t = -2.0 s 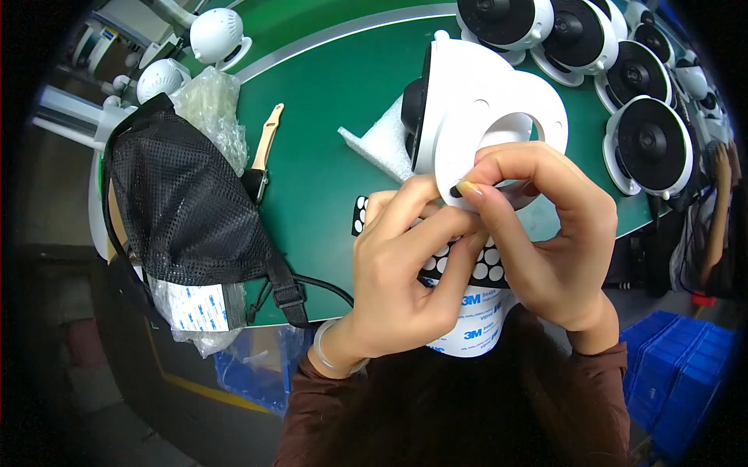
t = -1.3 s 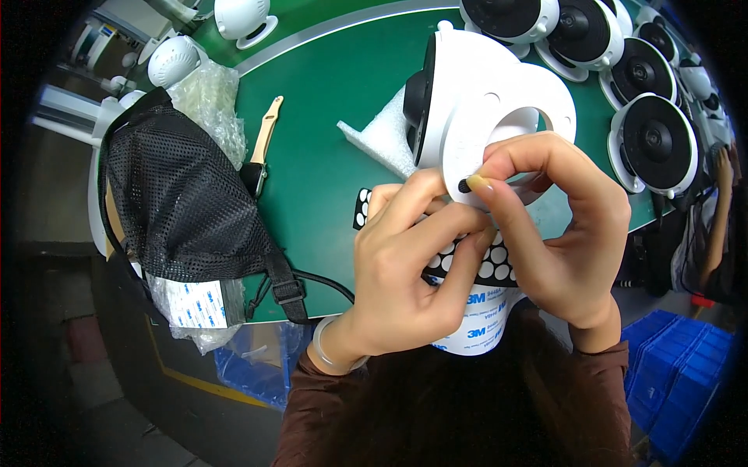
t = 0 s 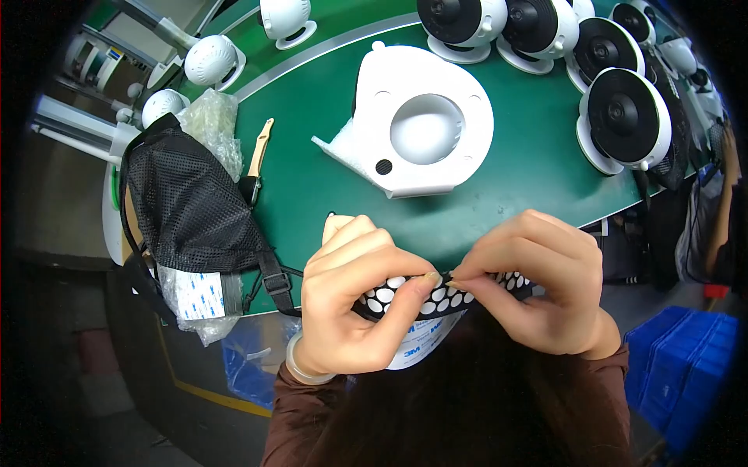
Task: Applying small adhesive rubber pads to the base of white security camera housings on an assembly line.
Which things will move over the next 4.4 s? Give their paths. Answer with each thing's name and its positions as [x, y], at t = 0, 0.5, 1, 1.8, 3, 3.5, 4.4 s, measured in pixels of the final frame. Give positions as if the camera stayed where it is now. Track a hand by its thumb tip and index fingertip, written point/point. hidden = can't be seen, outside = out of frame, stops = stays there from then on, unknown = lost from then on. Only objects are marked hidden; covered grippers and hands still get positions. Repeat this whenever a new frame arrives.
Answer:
strip of adhesive pads with 3M backing: [435, 300] [434, 300] [430, 293] [440, 246] [440, 287] [437, 287] [440, 279]
right hand: [469, 281]/[468, 269] [463, 277]/[471, 260] [463, 273]/[463, 265] [482, 169]/[488, 161] [466, 274]/[471, 257] [467, 273]/[472, 258] [462, 265]/[468, 255]

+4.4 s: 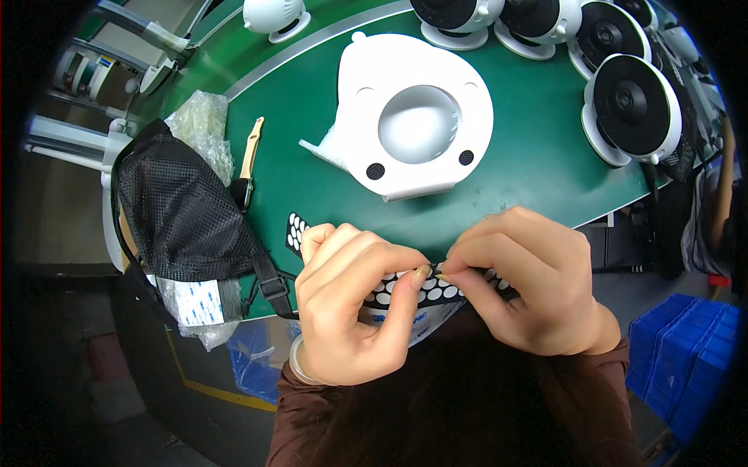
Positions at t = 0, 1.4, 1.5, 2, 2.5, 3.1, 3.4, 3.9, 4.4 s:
white camera housing with ring base: [413, 114] [411, 118] [409, 119] [408, 118] [408, 118] [408, 118] [408, 118] [408, 118] [395, 115]
strip of adhesive pads with 3M backing: [435, 290] [434, 248] [433, 248] [420, 292] [434, 289] [434, 285] [433, 283] [434, 283] [428, 233]
left hand: [404, 270]/[411, 269] [401, 231]/[401, 224] [400, 231]/[400, 224] [377, 279]/[385, 266] [407, 275]/[416, 267] [405, 271]/[413, 266] [404, 271]/[411, 266] [403, 268]/[409, 266] [397, 217]/[394, 215]
right hand: [458, 274]/[464, 265] [481, 101]/[486, 99] [480, 102]/[486, 99] [475, 276]/[465, 234] [461, 271]/[461, 261] [462, 268]/[467, 258] [463, 266]/[467, 256] [458, 267]/[466, 254] [419, 102]/[423, 91]

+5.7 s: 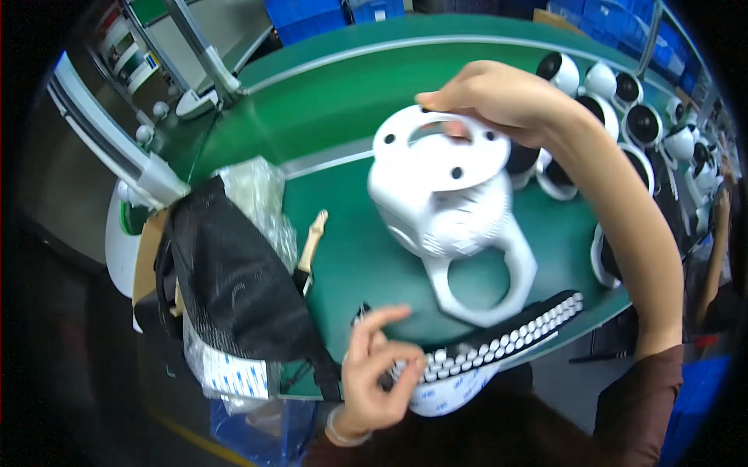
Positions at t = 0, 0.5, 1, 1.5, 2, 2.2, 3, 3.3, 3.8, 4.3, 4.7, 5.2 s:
white camera housing with ring base: [442, 181] [342, 94] [532, 69] stops
strip of adhesive pads with 3M backing: [458, 362] [440, 371] [456, 363] [447, 334] [525, 296] [534, 317] [473, 340] [471, 323] [467, 331] [456, 333] [453, 352] [462, 347]
left hand: [422, 358]/[423, 354] [446, 373]/[440, 370] [423, 362]/[425, 359] [396, 334]/[393, 334] [413, 328]/[415, 326] [416, 339]/[416, 332] [409, 327]/[410, 323] [391, 319]/[391, 310] [402, 319]/[401, 317] [402, 327]/[403, 324] [414, 345]/[416, 340] [447, 339]/[447, 332]
right hand: [417, 107]/[440, 135] [379, 111]/[373, 114] [365, 153]/[370, 149] outside [464, 359]/[477, 335] [451, 361]/[461, 343] outside unknown

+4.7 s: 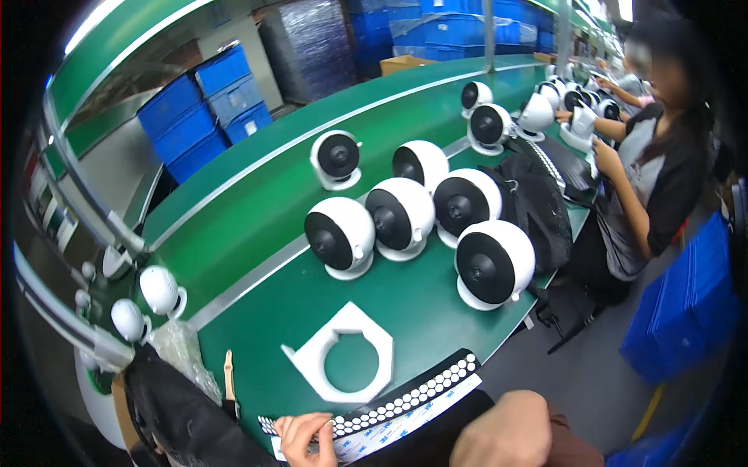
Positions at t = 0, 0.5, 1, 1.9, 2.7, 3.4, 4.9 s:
white camera housing with ring base: [160, 290] [160, 290] [160, 290] [206, 242] [338, 375] [319, 351] [318, 347]
strip of adhesive pads with 3M backing: [374, 420] [374, 416] [371, 412] [328, 429] [370, 416] [374, 404] [372, 426]
left hand: [337, 423]/[336, 419] [360, 413]/[355, 408] [362, 409]/[355, 406] [372, 424]/[366, 418] [353, 411]/[347, 409] [352, 403]/[346, 402] [359, 423]/[357, 422]
right hand: outside [395, 406]/[384, 393] [387, 402]/[375, 385] [230, 254]/[213, 212] [332, 335]/[359, 303] [326, 314]/[309, 291] [388, 412]/[377, 408]

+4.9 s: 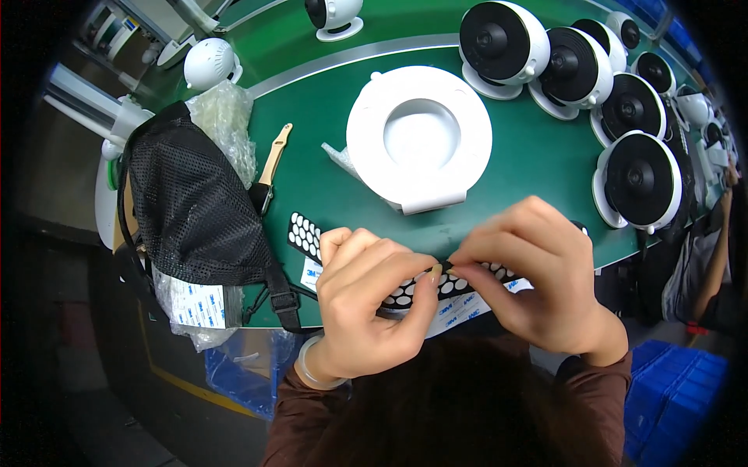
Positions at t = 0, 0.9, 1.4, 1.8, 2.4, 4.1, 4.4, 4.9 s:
strip of adhesive pads with 3M backing: [445, 285] [433, 289] [438, 294] [440, 292] [439, 251] [440, 301] [440, 288] [444, 281]
small round black rubber pad: hidden hidden hidden hidden [423, 190] [398, 203] stops
left hand: [424, 274]/[428, 271] [412, 274]/[415, 273] [411, 282]/[417, 278] [411, 279]/[417, 275] [429, 243]/[430, 236] [410, 293]/[422, 283] [415, 274]/[422, 271] [418, 275]/[422, 276]
right hand: [472, 271]/[471, 259] [459, 276]/[458, 262] [465, 282]/[465, 268] [466, 274]/[465, 265] [453, 197]/[451, 180] [475, 287]/[473, 271] [469, 275]/[471, 264] outside

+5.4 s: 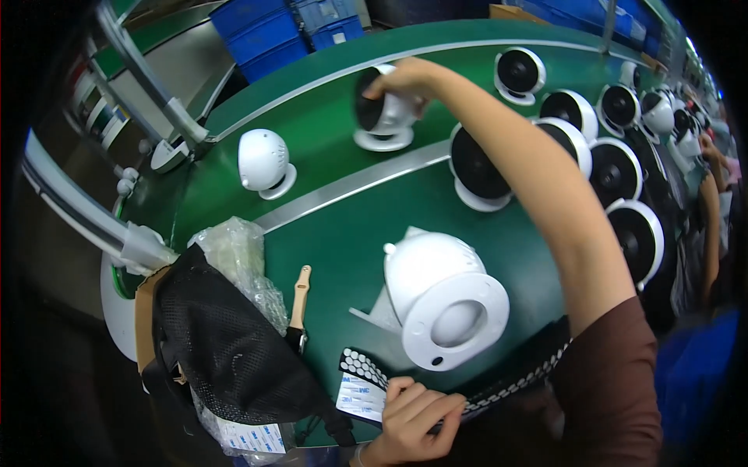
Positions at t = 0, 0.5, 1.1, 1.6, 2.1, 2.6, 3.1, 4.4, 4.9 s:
white camera housing with ring base: [386, 104] [581, 265] [569, 236] stops
strip of adhesive pads with 3M backing: [470, 406] [467, 401] [464, 403] [464, 403] [460, 404] [458, 401] [460, 367] [460, 369] [455, 380]
small round black rubber pad: hidden hidden hidden hidden hidden hidden [506, 310] [488, 314] [490, 310]
left hand: [450, 400]/[455, 398] [447, 395]/[450, 397] [442, 395]/[449, 392] [447, 393]/[451, 395] [444, 392]/[448, 396] [442, 387]/[445, 392] [441, 370]/[444, 365] [442, 372]/[442, 369] [432, 385]/[434, 379]
right hand: [365, 100]/[380, 92] [582, 270]/[586, 191] [485, 394]/[483, 385] [485, 390]/[482, 386] [481, 388]/[479, 387] [480, 386]/[477, 383] [518, 308]/[518, 302] [497, 309]/[499, 303] [528, 302]/[534, 272]

